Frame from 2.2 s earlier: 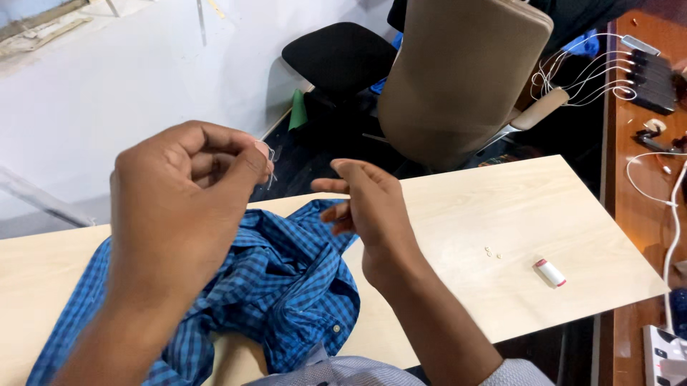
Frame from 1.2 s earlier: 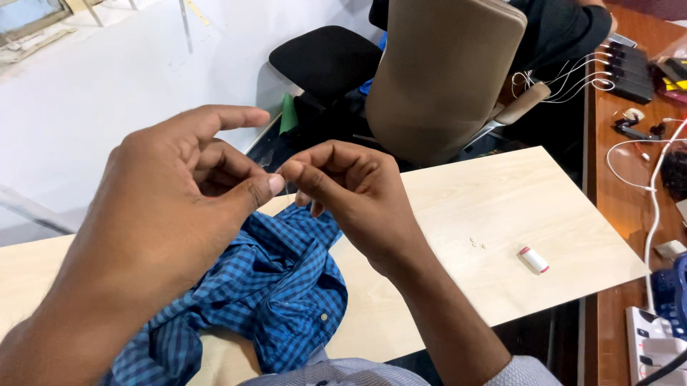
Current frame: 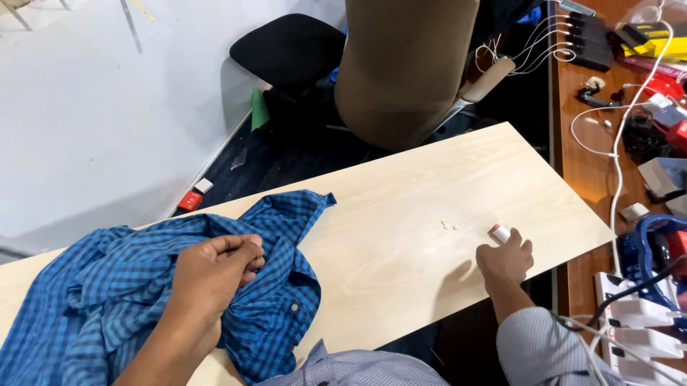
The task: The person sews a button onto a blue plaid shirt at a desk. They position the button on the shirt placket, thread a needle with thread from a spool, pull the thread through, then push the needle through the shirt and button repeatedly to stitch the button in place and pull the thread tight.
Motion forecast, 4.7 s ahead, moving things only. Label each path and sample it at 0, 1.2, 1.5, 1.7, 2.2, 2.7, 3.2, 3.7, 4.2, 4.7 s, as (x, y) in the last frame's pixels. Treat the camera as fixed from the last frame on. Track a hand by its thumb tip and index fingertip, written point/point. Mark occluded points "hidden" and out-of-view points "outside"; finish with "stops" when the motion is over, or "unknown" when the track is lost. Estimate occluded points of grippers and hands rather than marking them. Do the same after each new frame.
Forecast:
white thread spool: (499, 234) (343, 161) (322, 136) (292, 132) (252, 157) (231, 182) (189, 223) (123, 293) (170, 289) (214, 283)
left hand: (259, 240)/(262, 245) (319, 170)/(330, 171) (300, 112)/(326, 117) (268, 98)/(286, 103) (224, 112)/(246, 120) (215, 131)/(233, 140) (164, 193)/(188, 194) (93, 284)/(112, 284) (176, 267)/(179, 270) (169, 234)/(169, 234)
right hand: (488, 254)/(516, 233) (363, 170)/(347, 183) (349, 152)/(321, 176) (311, 166)/(330, 125) (303, 137)/(296, 142) (289, 162)/(282, 167) (323, 181)/(323, 190) (398, 205)/(396, 206) (489, 200)/(479, 199) (368, 173)/(388, 152)

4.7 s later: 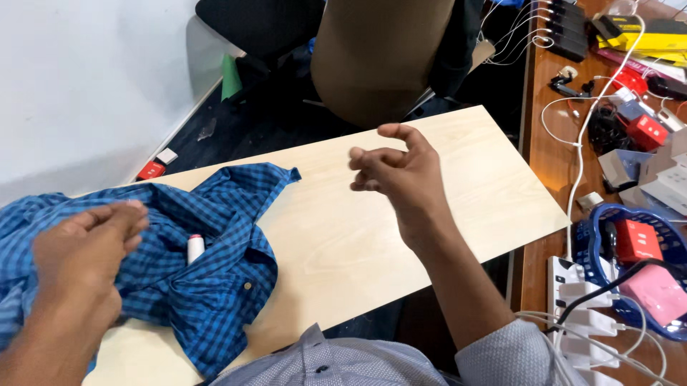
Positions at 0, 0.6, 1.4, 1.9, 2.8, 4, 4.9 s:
sewing needle: hidden hidden hidden hidden (180, 58) (200, 54) (188, 57)
length of white thread: hidden hidden hidden hidden (226, 52) (208, 50) (194, 50)
left hand: (141, 209)/(141, 209) (269, 155)/(266, 157) (236, 104)/(229, 102) (214, 81)/(201, 75) (173, 89)/(197, 94) (189, 84)/(152, 62) (170, 88)/(121, 94)
right hand: (358, 153)/(378, 133) (273, 170)/(313, 135) (268, 127)/(265, 149) (250, 115)/(242, 112) (272, 65)/(242, 69) (247, 57)/(233, 67) (242, 59)/(227, 65)

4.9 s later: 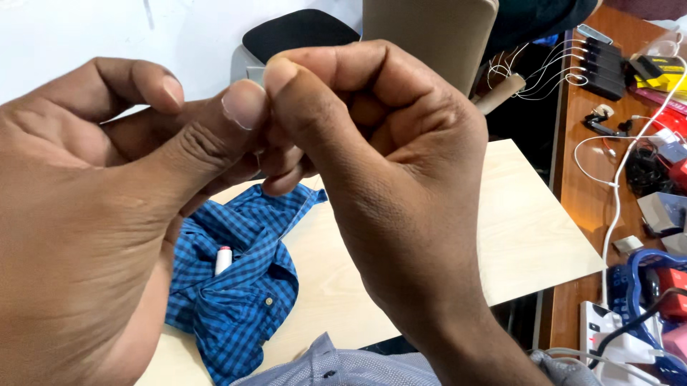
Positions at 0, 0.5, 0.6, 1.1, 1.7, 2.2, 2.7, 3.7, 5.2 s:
sewing needle: (248, 73) (246, 71) (246, 72) (241, 75) (237, 81) (227, 84) (158, 98) (51, 102) (32, 85)
length of white thread: (257, 68) (256, 65) (256, 66) (247, 70) (246, 75) (234, 78) (250, 223) hidden hidden
left hand: (232, 99)/(188, 104) (229, 97)/(178, 98) (229, 97)/(178, 98) (224, 105)/(171, 106) (222, 111)/(171, 115) (202, 112)/(158, 112) (137, 130)/(94, 141) (15, 138)/outside outside
right hand: (298, 76)/(281, 80) (295, 68)/(279, 76) (295, 68)/(279, 76) (289, 80)/(273, 84) (280, 70)/(270, 81) (271, 82)/(261, 88) (210, 94)/(200, 104) (134, 111)/(135, 139) (91, 85)/(95, 109)

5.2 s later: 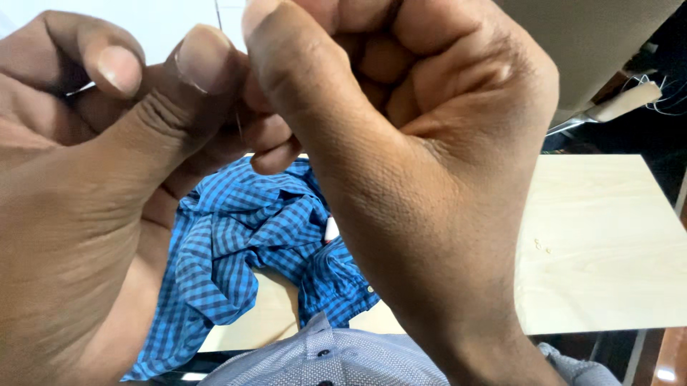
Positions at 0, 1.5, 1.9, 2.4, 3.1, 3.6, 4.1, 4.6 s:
sewing needle: (219, 15) hidden (200, 161) hidden hidden (462, 134) (497, 89) (546, 85)
length of white thread: hidden (311, 194) (295, 213) (273, 185) (301, 153) (351, 171) (409, 175) (410, 171)
left hand: (187, 54)/(133, 67) (208, 101)/(180, 45) (196, 86)/(208, 92) (221, 102)/(208, 103) (270, 147)/(253, 146) (262, 192)/(270, 204) (343, 207)/(349, 216) (284, 220)/(294, 233)
right hand: (289, 14)/(284, 41) (248, 81)/(223, 92) (255, 109)/(218, 125) (297, 119)/(278, 168) (318, 148)/(295, 148) (470, 124)/(485, 110) (497, 97)/(511, 75) (528, 97)/(554, 81)

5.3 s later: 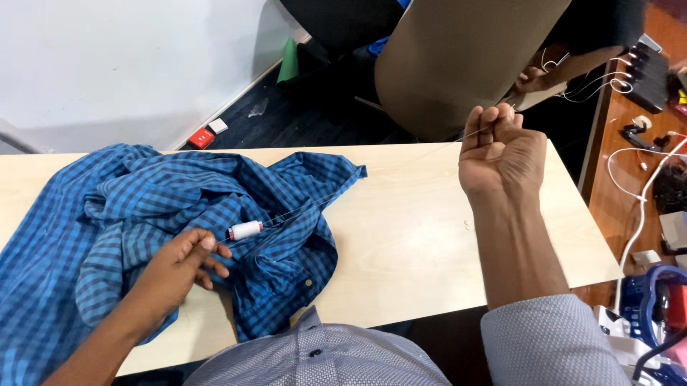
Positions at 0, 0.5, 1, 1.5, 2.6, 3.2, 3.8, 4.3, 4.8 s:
length of white thread: (360, 184) (380, 183) (408, 193) (387, 194) (239, 242) (240, 237) (241, 231) hidden hidden
left hand: (210, 238)/(220, 252) (242, 239)/(252, 247) (244, 246)/(254, 252) (206, 242)/(213, 249) (187, 248)/(197, 253) (210, 224)/(217, 234) (226, 235)/(231, 242) (241, 222)/(246, 242) (220, 214)/(216, 227)
right hand: (497, 109)/(510, 110) (532, 120)/(556, 126) (603, 122)/(621, 115) (594, 131)/(603, 128) (290, 227)/(270, 204) (208, 249)/(213, 231) (249, 231)/(253, 237) (260, 226)/(244, 223) (249, 244)/(251, 254)

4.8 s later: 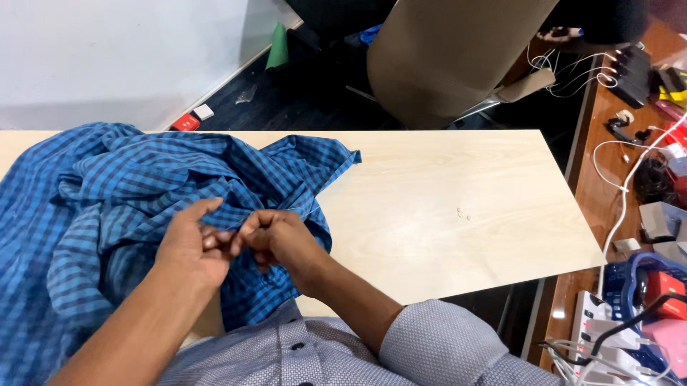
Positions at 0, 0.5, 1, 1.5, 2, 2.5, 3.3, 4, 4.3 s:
white thread spool: (250, 222) (250, 222) (239, 212) (249, 187) (219, 166) (226, 139) (257, 179) (230, 161) (252, 206)
left hand: (215, 202)/(210, 216) (226, 220)/(210, 245) (245, 221)/(231, 218) (227, 178)/(241, 184) (181, 157)/(191, 160) (175, 143)/(179, 146) (199, 174)/(196, 157) (208, 170)/(202, 153) (216, 210)/(218, 180)
right hand: (245, 233)/(248, 243) (300, 237)/(297, 246) (322, 206)/(316, 209) (292, 190)/(284, 197) (334, 168)/(332, 136) (225, 205)/(212, 208) (267, 111)/(255, 112) (233, 185)/(221, 196) (238, 174)/(233, 171)

